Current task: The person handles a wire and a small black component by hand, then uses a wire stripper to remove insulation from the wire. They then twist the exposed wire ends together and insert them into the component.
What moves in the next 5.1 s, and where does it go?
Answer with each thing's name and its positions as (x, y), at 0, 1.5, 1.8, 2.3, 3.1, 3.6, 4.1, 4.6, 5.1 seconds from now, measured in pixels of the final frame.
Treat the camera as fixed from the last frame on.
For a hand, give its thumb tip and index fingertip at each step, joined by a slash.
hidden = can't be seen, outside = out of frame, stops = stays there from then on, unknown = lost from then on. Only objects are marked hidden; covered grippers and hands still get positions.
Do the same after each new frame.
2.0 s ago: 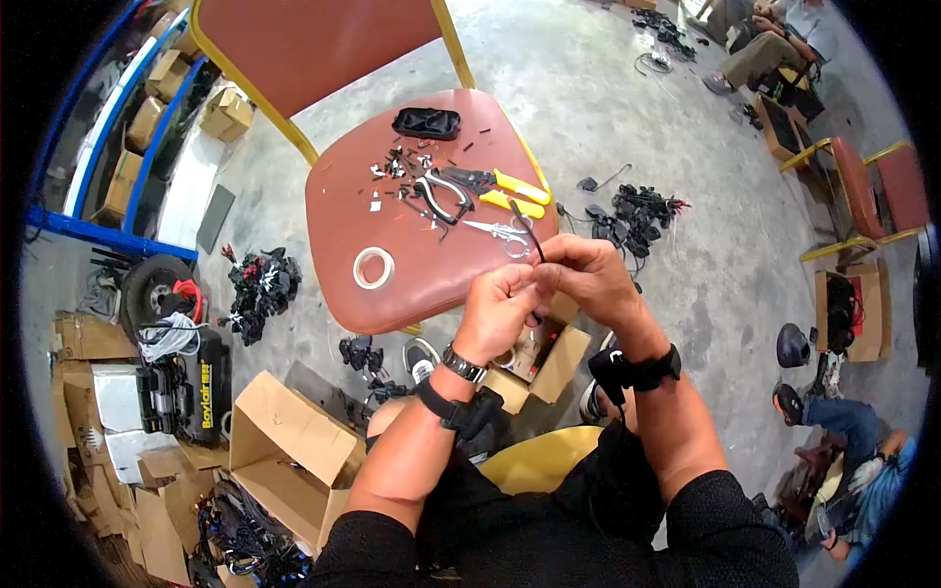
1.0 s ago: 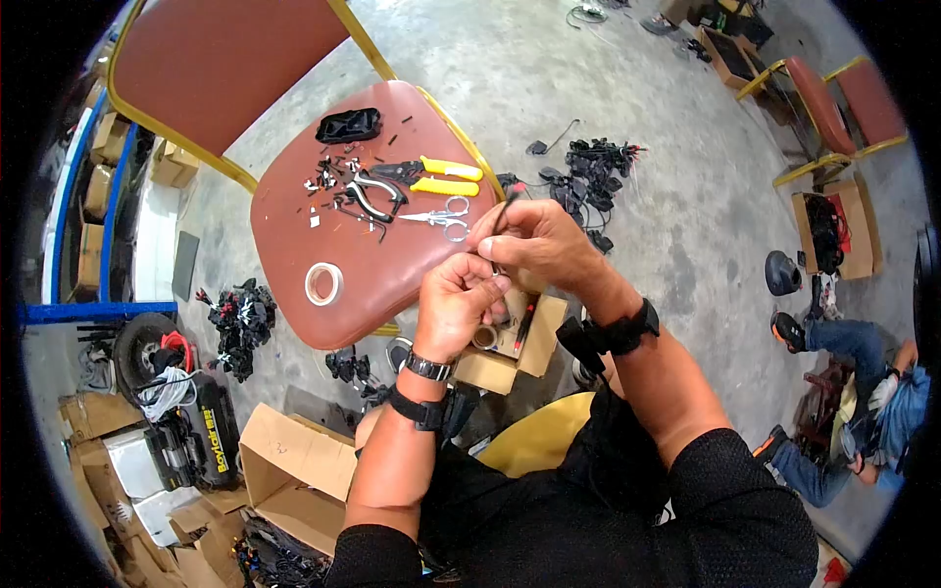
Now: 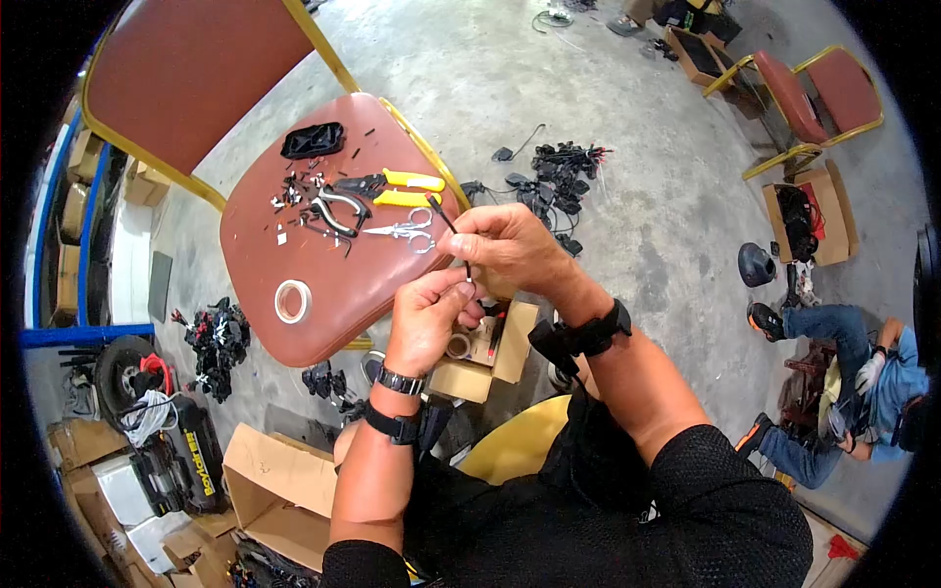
black cable assembly with red connector and white label: (468, 269) (419, 267) (422, 262) (424, 269) (428, 272) (433, 274) (427, 271) stops
left hand: (466, 286)/(479, 284) (418, 272)/(422, 256) (423, 269)/(423, 248) (424, 270)/(425, 265) (433, 277)/(430, 271) (439, 280)/(430, 271) (435, 275)/(425, 268) (433, 278)/(420, 281) (433, 281)/(427, 275)
right hand: (453, 247)/(448, 253) (445, 279)/(435, 262) (451, 267)/(447, 257) (439, 281)/(442, 263) (438, 288)/(445, 277) (434, 283)/(432, 269) (434, 284)/(435, 271) (426, 297)/(429, 280) (433, 289)/(433, 277)

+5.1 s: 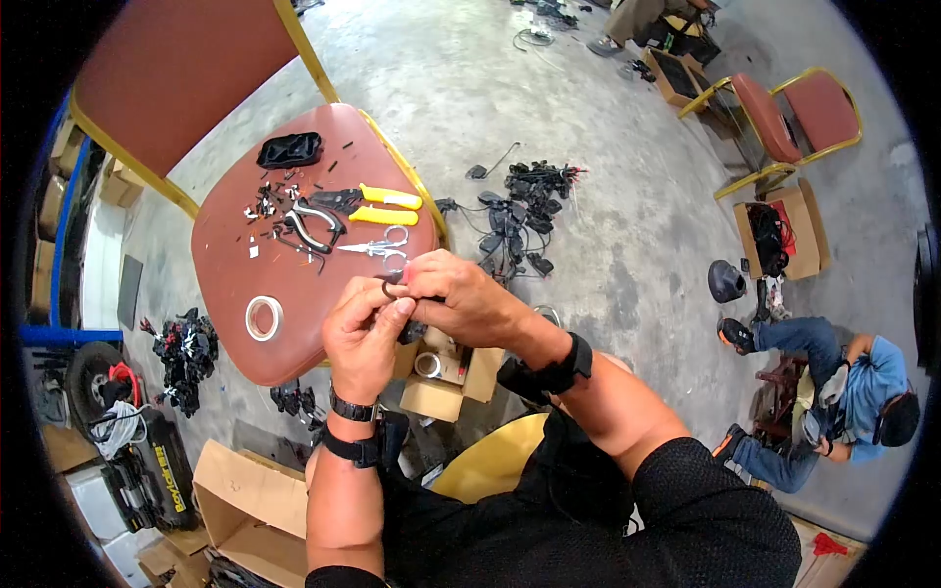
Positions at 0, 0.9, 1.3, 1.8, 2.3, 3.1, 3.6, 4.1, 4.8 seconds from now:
black cable assembly with red connector and white label: (401, 295) (394, 305) (397, 304) (388, 303) (385, 306) (391, 298) (294, 346) (238, 455) (280, 451)
left hand: (410, 302)/(405, 296) (400, 305)/(393, 301) (402, 306)/(396, 297) (399, 306)/(389, 302) (399, 308)/(390, 303) (398, 308)/(398, 301) (271, 339)/(273, 314) (235, 450)/(238, 451) (278, 444)/(282, 444)
right hand: (410, 310)/(410, 298) (407, 318)/(413, 308) (409, 319)/(413, 308) (405, 320)/(400, 306) (400, 323)/(404, 310) (411, 309)/(415, 303) (432, 258)/(420, 248) (418, 266)/(406, 258) (410, 267)/(399, 259)

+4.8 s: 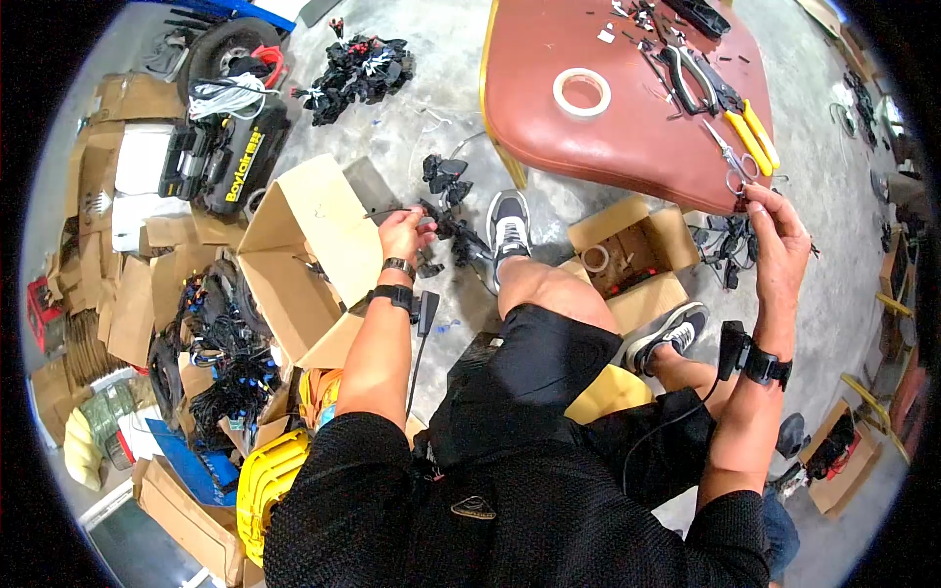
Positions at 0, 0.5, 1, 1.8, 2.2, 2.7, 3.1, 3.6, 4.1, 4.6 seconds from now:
black cable assembly with red connector and white label: (412, 215) (443, 223) hidden hidden hidden hidden hidden hidden hidden hidden
left hand: (417, 208)/(421, 210) (437, 212)/(439, 211) (400, 204)/(395, 202) (703, 401)/(712, 393) (689, 346)/(699, 330) (692, 355)/(704, 337) (703, 358)/(712, 339) (701, 357)/(707, 338) (698, 360)/(702, 341) (711, 348)/(718, 327)
right hand: (754, 206)/(749, 189) (750, 213)/(745, 200) (753, 212)/(747, 198) (818, 302)/(814, 294) (806, 318)/(805, 311) (747, 255)/(747, 249) (718, 245)/(727, 237) (777, 251)/(774, 244) (768, 269)/(768, 265) (750, 245)/(753, 240)

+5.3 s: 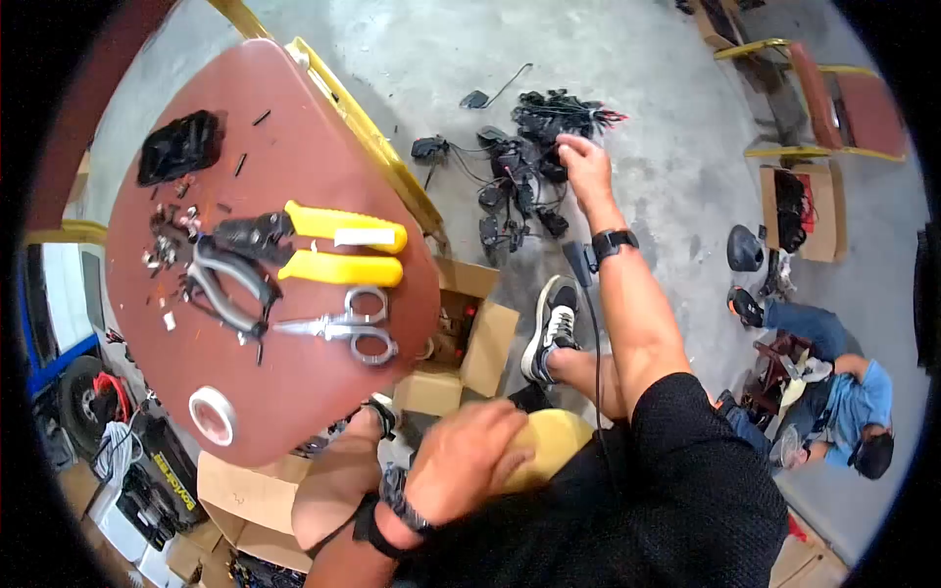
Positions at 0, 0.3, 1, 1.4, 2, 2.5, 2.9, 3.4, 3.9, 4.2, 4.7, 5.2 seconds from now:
small black switch with short wire: (559, 148) (603, 124) (454, 470) (425, 447) (440, 451) (434, 463) (418, 481) (405, 468) (409, 472) (406, 473) (498, 477) (482, 427)
left hand: (526, 451)/(522, 419) (524, 450)/(519, 428) (415, 499)/(411, 479) (398, 479)/(392, 458) (400, 486)/(396, 471) (409, 486)/(403, 462) (397, 488)/(407, 470) (371, 472)/(380, 452) (380, 473)/(381, 444) (389, 485)/(399, 463) (490, 485)/(477, 478) (438, 426)/(459, 398)
right hand: (561, 144)/(557, 136) (617, 137)/(616, 125) (463, 482)/(417, 445) (454, 488)/(406, 440) (471, 486)/(436, 452) (469, 485)/(437, 469) (450, 495)/(415, 480) (441, 502)/(402, 469) (447, 497)/(409, 481) (447, 476)/(409, 450) (544, 172)/(540, 147) (490, 131)/(477, 102)

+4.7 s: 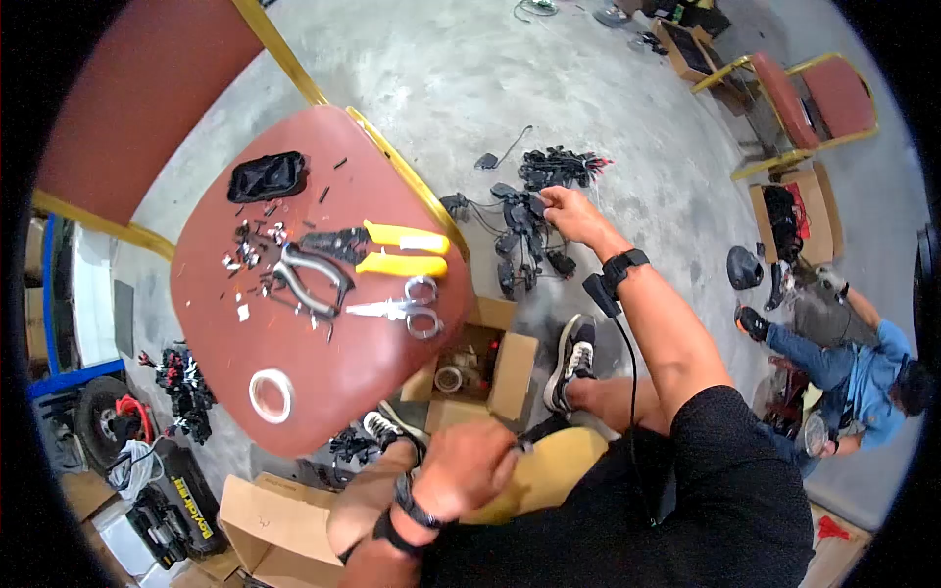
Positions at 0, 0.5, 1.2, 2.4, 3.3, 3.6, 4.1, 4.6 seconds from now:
small black switch with short wire: (523, 445) (508, 422) (532, 415) (407, 426) (464, 387) (480, 376) (523, 322) (520, 321)
black plastic housing with red-tipped cable: (487, 160) (487, 160) (488, 144) (442, 390) (451, 360) (465, 349) (458, 334) (452, 343)
left hand: (517, 454)/(505, 447) (469, 426)/(487, 399) (520, 421)/(521, 418) (387, 438)/(402, 418) (447, 404)/(454, 373) (466, 390)/(468, 367) (449, 373)/(444, 344) (446, 375)/(434, 336)
right hand: (545, 213)/(541, 193) (501, 187)/(489, 163) (486, 156)/(486, 138) (469, 428)/(423, 373) (497, 389)/(483, 363) (504, 382)/(498, 357) (547, 328)/(539, 308) (541, 330)/(526, 313)

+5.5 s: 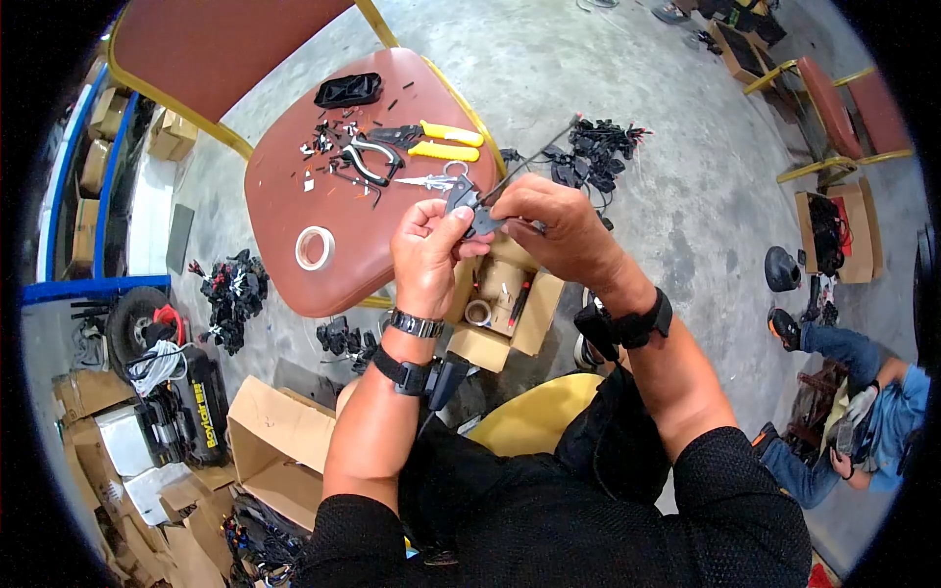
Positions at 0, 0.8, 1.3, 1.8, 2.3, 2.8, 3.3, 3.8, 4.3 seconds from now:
small black switch with short wire: (507, 218) (518, 193) (507, 174) (499, 186) (499, 195) (496, 197) (469, 207) (475, 216) (510, 221)
black plastic housing with red-tipped cable: (468, 206) (473, 198) (471, 185) (476, 187) (481, 188) (481, 189) (458, 194) (469, 201) (497, 211)
left hand: (460, 210)/(455, 205) (463, 210)/(462, 198) (463, 202)/(450, 173) (476, 206)/(462, 174) (483, 209)/(472, 177) (480, 205)/(470, 182) (449, 200)/(448, 180) (450, 209)/(462, 184) (486, 215)/(486, 190)
right hand: (511, 221)/(502, 212) (533, 187)/(525, 183) (519, 189)/(518, 186) (514, 196)/(516, 204) (513, 199)/(516, 210) (507, 204)/(511, 215) (574, 159)/(565, 164) (555, 217)/(541, 211) (533, 211)/(525, 213)

